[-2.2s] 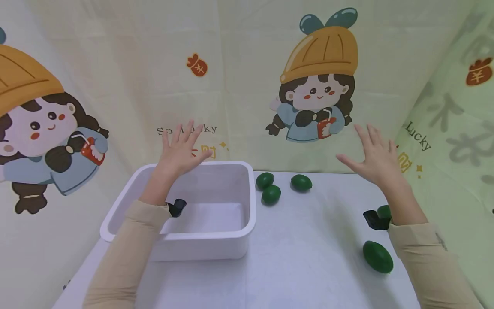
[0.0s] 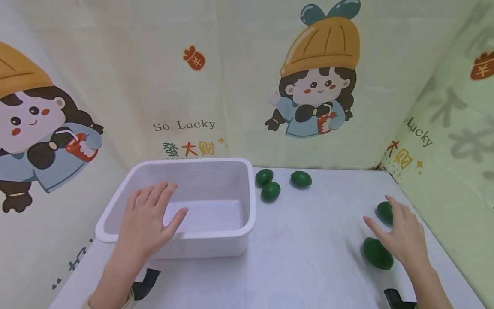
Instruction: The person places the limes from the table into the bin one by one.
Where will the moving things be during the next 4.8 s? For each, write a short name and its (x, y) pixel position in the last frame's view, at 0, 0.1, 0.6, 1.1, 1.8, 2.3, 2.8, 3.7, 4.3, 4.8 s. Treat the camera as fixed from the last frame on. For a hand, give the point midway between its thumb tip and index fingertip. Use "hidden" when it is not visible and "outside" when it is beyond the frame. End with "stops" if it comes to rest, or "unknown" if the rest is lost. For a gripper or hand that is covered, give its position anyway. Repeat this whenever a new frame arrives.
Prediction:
left hand: (177, 199) (177, 202) (174, 213) (171, 222) (170, 229) (170, 231) (171, 233) (167, 236) stops
right hand: (381, 209) (382, 212) (387, 224) (389, 236) (387, 250) (387, 257) stops

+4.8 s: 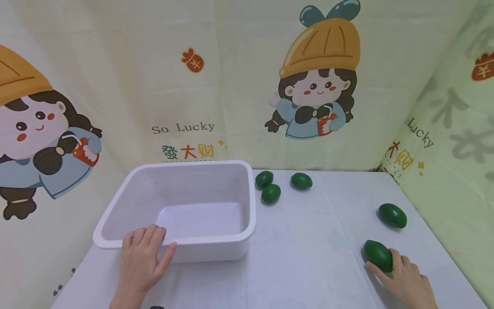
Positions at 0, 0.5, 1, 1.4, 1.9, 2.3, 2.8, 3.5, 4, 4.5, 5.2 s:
green lime: (378, 256) (376, 252) (372, 242) (366, 232) (354, 220) (343, 211) (330, 203) (316, 195) (304, 189) (292, 187) (272, 188)
right hand: (385, 262) (383, 258) (380, 248) (372, 239) (358, 226) (348, 216) (334, 208) (319, 199) (308, 195) (296, 193) (276, 193)

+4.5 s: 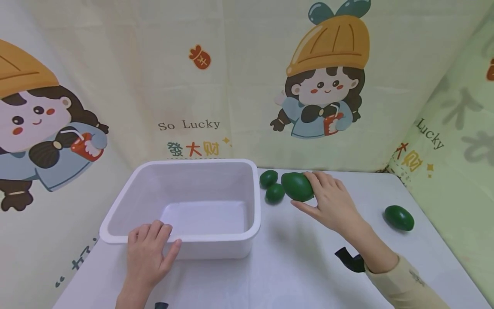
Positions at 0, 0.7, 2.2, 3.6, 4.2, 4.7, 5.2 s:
green lime: (297, 186) (277, 186) (239, 197) (224, 203) (221, 205) (216, 226) (216, 226)
right hand: (301, 192) (280, 191) (240, 201) (225, 207) (221, 211) (220, 209) (223, 206)

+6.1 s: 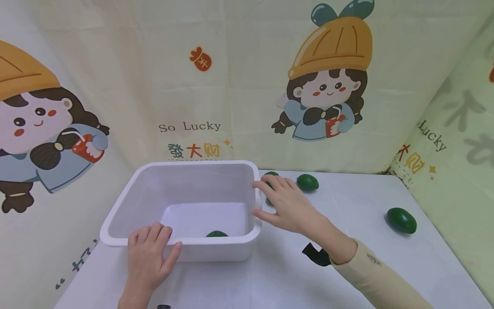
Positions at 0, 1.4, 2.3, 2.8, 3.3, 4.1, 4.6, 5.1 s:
right hand: (253, 201) (312, 193) (340, 190) (354, 192) (369, 194) (393, 203) (404, 211) (411, 216)

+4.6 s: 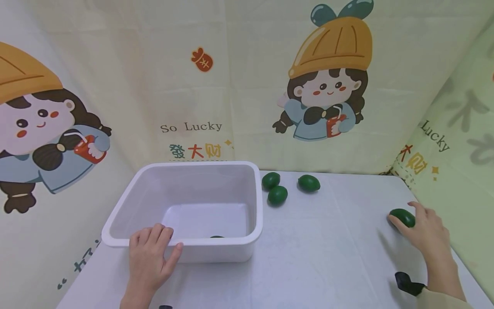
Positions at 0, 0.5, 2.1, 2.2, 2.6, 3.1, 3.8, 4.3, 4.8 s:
right hand: (406, 212) (413, 216) (415, 226) (415, 225) (413, 226) (413, 226) (412, 225) (412, 222) (409, 218)

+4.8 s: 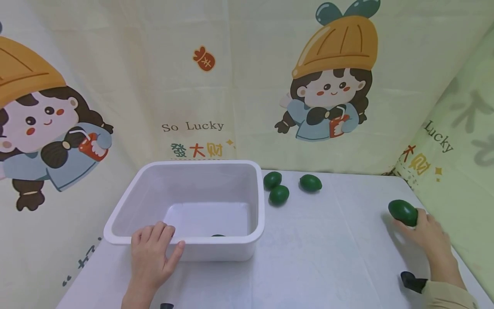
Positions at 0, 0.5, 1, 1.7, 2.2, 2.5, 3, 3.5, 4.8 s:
green lime: (404, 213) (401, 208) (396, 203) (390, 198) (384, 194) (380, 193) (374, 190) (366, 186) (339, 184)
right hand: (412, 220) (409, 215) (403, 210) (395, 203) (388, 199) (385, 198) (379, 196) (370, 191) (341, 189)

